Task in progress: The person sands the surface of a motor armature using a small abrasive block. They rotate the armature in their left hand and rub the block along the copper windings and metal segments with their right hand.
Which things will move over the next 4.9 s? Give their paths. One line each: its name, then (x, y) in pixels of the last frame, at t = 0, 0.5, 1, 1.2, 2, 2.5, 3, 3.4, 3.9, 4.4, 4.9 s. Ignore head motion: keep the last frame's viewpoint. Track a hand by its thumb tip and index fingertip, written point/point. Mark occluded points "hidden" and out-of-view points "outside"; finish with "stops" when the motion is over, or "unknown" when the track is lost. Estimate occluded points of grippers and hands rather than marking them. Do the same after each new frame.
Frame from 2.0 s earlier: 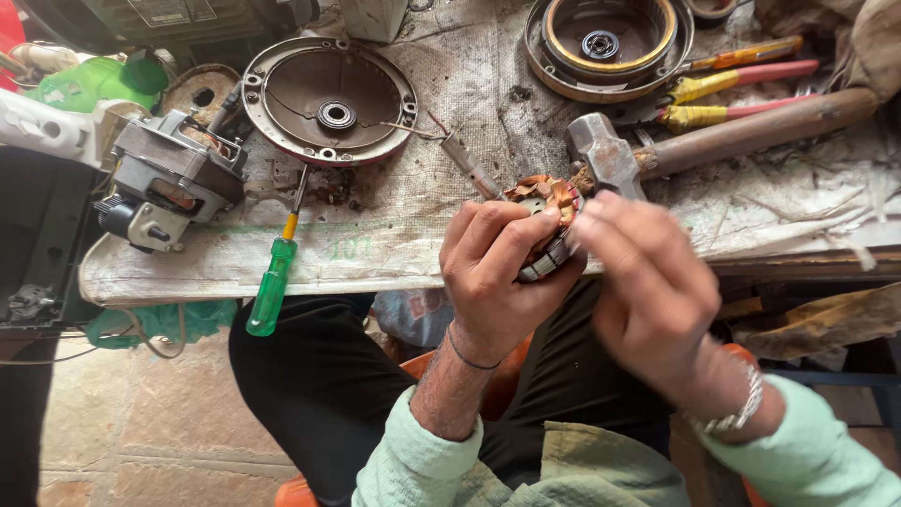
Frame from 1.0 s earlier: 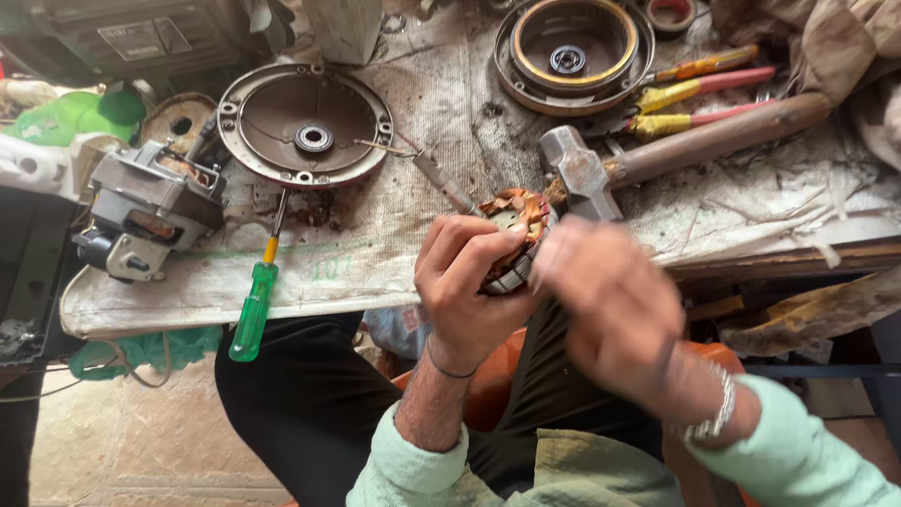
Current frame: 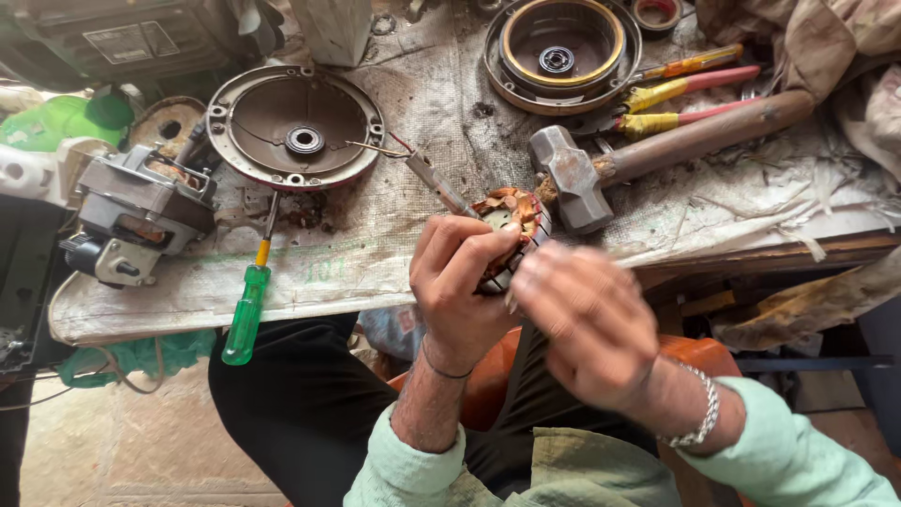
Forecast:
motor armature with copper windings and shaft: (505, 234) (507, 234) (510, 234) (510, 234) (507, 238) (499, 240) (460, 227) (456, 224) (459, 220) (490, 231) (495, 232)
small brown abrasive block: (515, 297) (515, 300) (536, 285) (533, 289) (580, 233) (588, 220) (590, 223) (589, 222) (590, 221) (567, 236) (535, 247)
left hand: (542, 262)/(513, 231) (539, 262)/(517, 232) (547, 267)/(527, 239) (548, 272)/(526, 240) (539, 253)/(514, 239) (538, 253)/(502, 230) (497, 241)/(448, 203) (490, 239)/(443, 199) (495, 240)/(451, 186) (528, 238)/(488, 208) (529, 247)/(496, 222)
right hand: (555, 285)/(523, 259) (553, 288)/(522, 262) (576, 281)/(544, 257) (570, 281)/(544, 260) (597, 223)/(580, 209) (590, 217)/(584, 199) (587, 214)/(582, 199) (587, 214)/(582, 199) (588, 215)/(585, 199) (572, 226)/(567, 211) (572, 248)/(540, 220)

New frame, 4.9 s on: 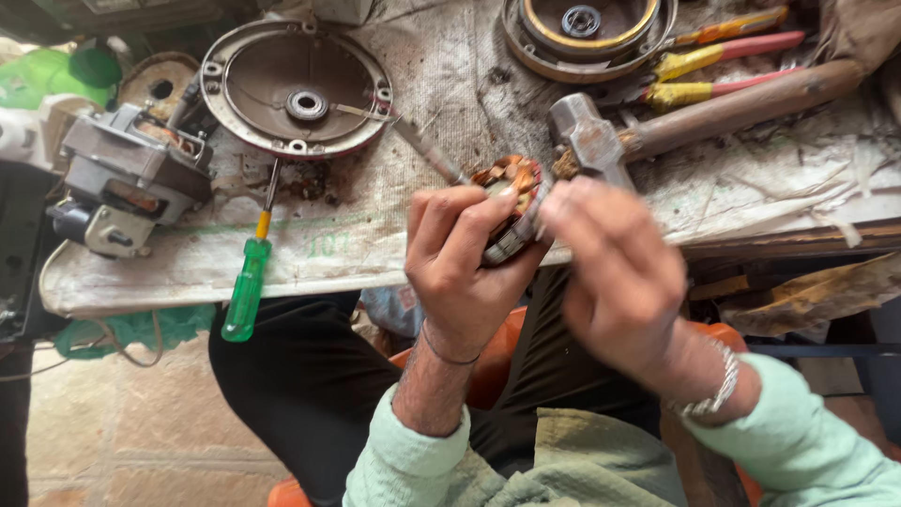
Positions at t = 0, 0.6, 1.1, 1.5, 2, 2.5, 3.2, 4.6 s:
motor armature with copper windings and shaft: (507, 208) (508, 208) (509, 207) (506, 205) (504, 208) (497, 213) (450, 201) (513, 223)
left hand: (542, 225)/(509, 198) (542, 217)/(509, 198) (545, 225)/(517, 197) (538, 220)/(511, 193) (542, 226)/(510, 202) (528, 227)/(506, 208) (474, 218)/(437, 160) (552, 228)/(516, 199)
right hand: (587, 227)/(556, 196) (585, 213)/(560, 195) (581, 224)/(551, 201) (575, 243)/(539, 228) (590, 229)/(556, 204) (586, 234)/(544, 220) (582, 185)/(573, 161) (583, 202)/(575, 183)

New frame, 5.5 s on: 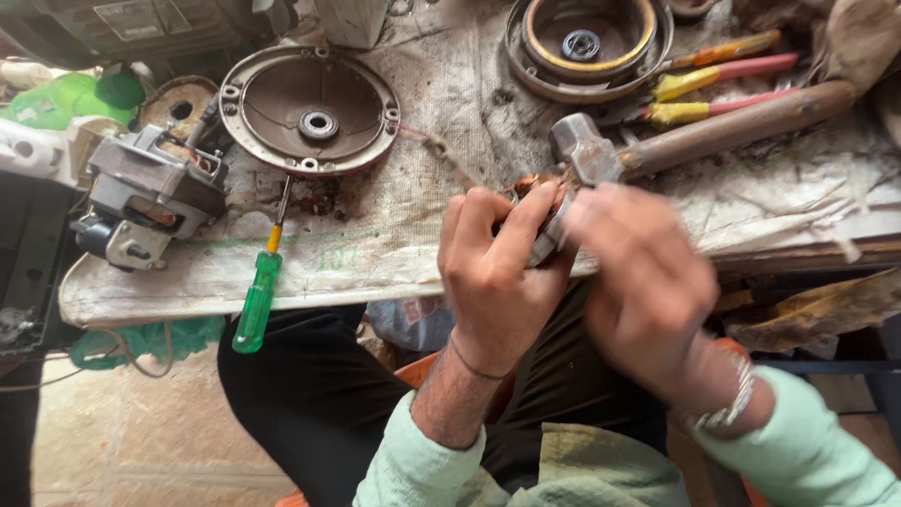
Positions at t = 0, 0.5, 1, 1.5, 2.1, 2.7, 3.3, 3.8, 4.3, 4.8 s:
motor armature with copper windings and shaft: (542, 218) (546, 214) (548, 212) (542, 215) (546, 221) (533, 231) (531, 234) (531, 225) stops
small brown abrasive block: hidden hidden (546, 282) (540, 292) (533, 305) hidden hidden (542, 276) (523, 299) (546, 275)
left hand: (567, 230)/(546, 179) (560, 227)/(554, 179) (566, 235)/(546, 214) (569, 225)/(543, 206) (566, 230)/(541, 209) (560, 238)/(519, 234) (570, 251)/(516, 242) (557, 242)/(510, 232) (563, 236)/(513, 231) (558, 233)/(512, 231)
right hand: (612, 247)/(582, 220) (596, 261)/(561, 246) (593, 276)/(559, 254) (603, 257)/(569, 241) (571, 282)/(542, 266) (609, 228)/(577, 206) (616, 234)/(582, 218) (566, 253)/(548, 236) (556, 288)/(530, 267) (580, 266)/(551, 250)

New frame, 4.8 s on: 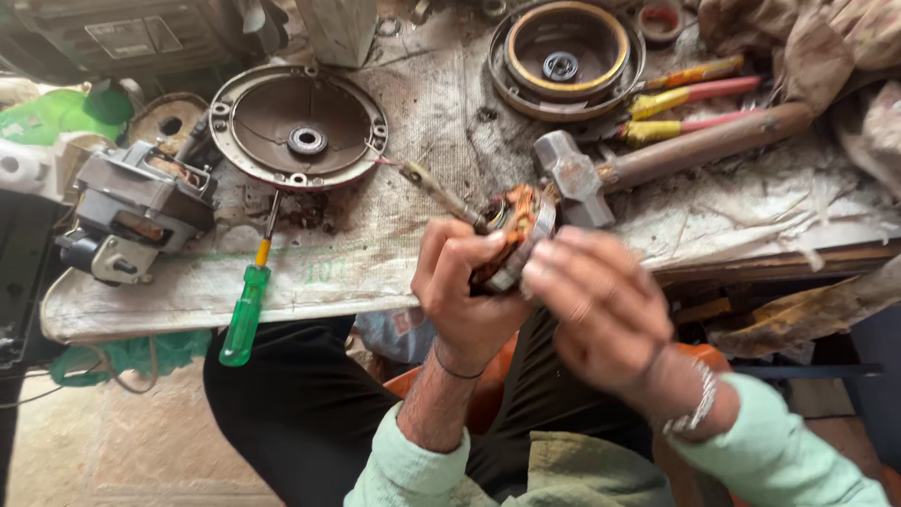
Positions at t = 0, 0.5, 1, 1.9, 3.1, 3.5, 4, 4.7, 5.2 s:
small brown abrasive block: (530, 286) (552, 263) (573, 241) hidden hidden hidden hidden (542, 279) (543, 281)
left hand: (541, 245)/(497, 244) (541, 243)/(497, 237) (552, 258)/(526, 200) (545, 252)/(521, 206) (538, 260)/(520, 211) (544, 253)/(519, 210) (536, 258)/(517, 209) (540, 262)/(518, 213) (541, 261)/(523, 214)
right hand: (563, 277)/(535, 262) (594, 251)/(556, 235) (583, 233)/(567, 210) (593, 231)/(559, 214) (587, 254)/(552, 244) (589, 243)/(562, 222) (581, 247)/(553, 224) (579, 256)/(546, 246) (577, 257)/(546, 249)

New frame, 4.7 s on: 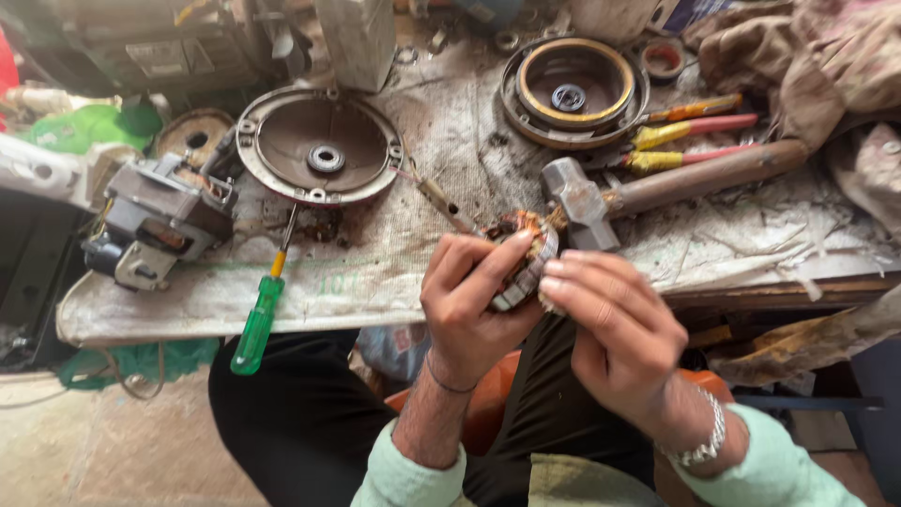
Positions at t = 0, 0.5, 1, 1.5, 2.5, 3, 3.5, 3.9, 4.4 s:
small brown abrasive block: (548, 299) (549, 300) (548, 301) (554, 296) (566, 268) (567, 265) (571, 263) (564, 293) (558, 299)
left hand: (545, 282)/(526, 234) (546, 281)/(530, 234) (545, 282)/(532, 236) (553, 288)/(537, 243) (559, 282)/(544, 245) (561, 281)/(544, 243) (565, 281)/(548, 244) stops
right hand: (584, 277)/(553, 266) (582, 278)/(552, 269) (581, 277)/(550, 261) (589, 278)/(558, 267) (606, 271)/(572, 255) (604, 268)/(574, 250) (605, 268)/(574, 248) (595, 265)/(567, 255) (590, 274)/(562, 264)

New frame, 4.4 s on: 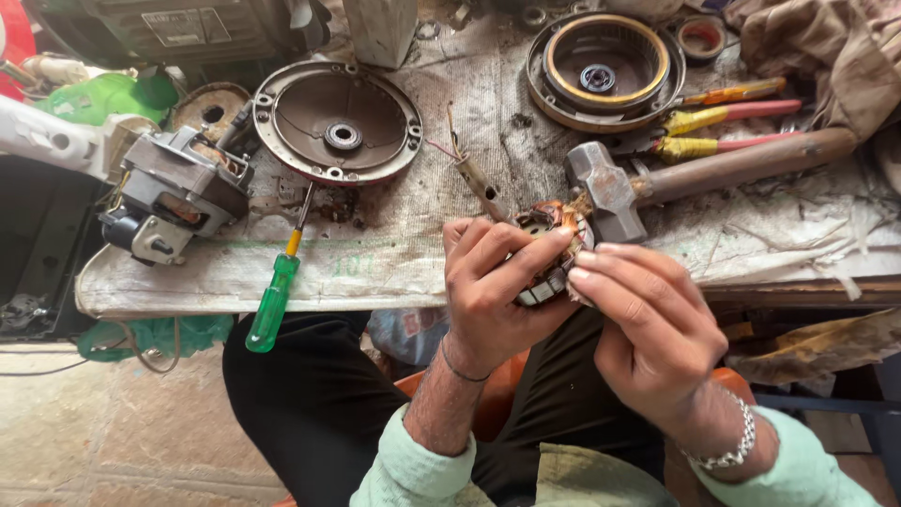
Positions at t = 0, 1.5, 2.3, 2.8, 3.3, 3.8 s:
motor armature with copper windings and shaft: (549, 251) (549, 254) (546, 256) (533, 257) (498, 241) (503, 248)
small brown abrasive block: (577, 289) (590, 256) (600, 237) (606, 227) (672, 238) (665, 244)
left hand: (583, 278)/(570, 234) (580, 273)/(569, 234) (575, 277)/(566, 239) (560, 269)/(542, 225) (518, 250)/(500, 198) (504, 270)/(495, 200)
right hand: (611, 264)/(583, 253) (629, 258)/(599, 242) (624, 254)/(597, 234) (615, 225)/(607, 207) (697, 238)/(677, 222) (689, 243)/(663, 218)

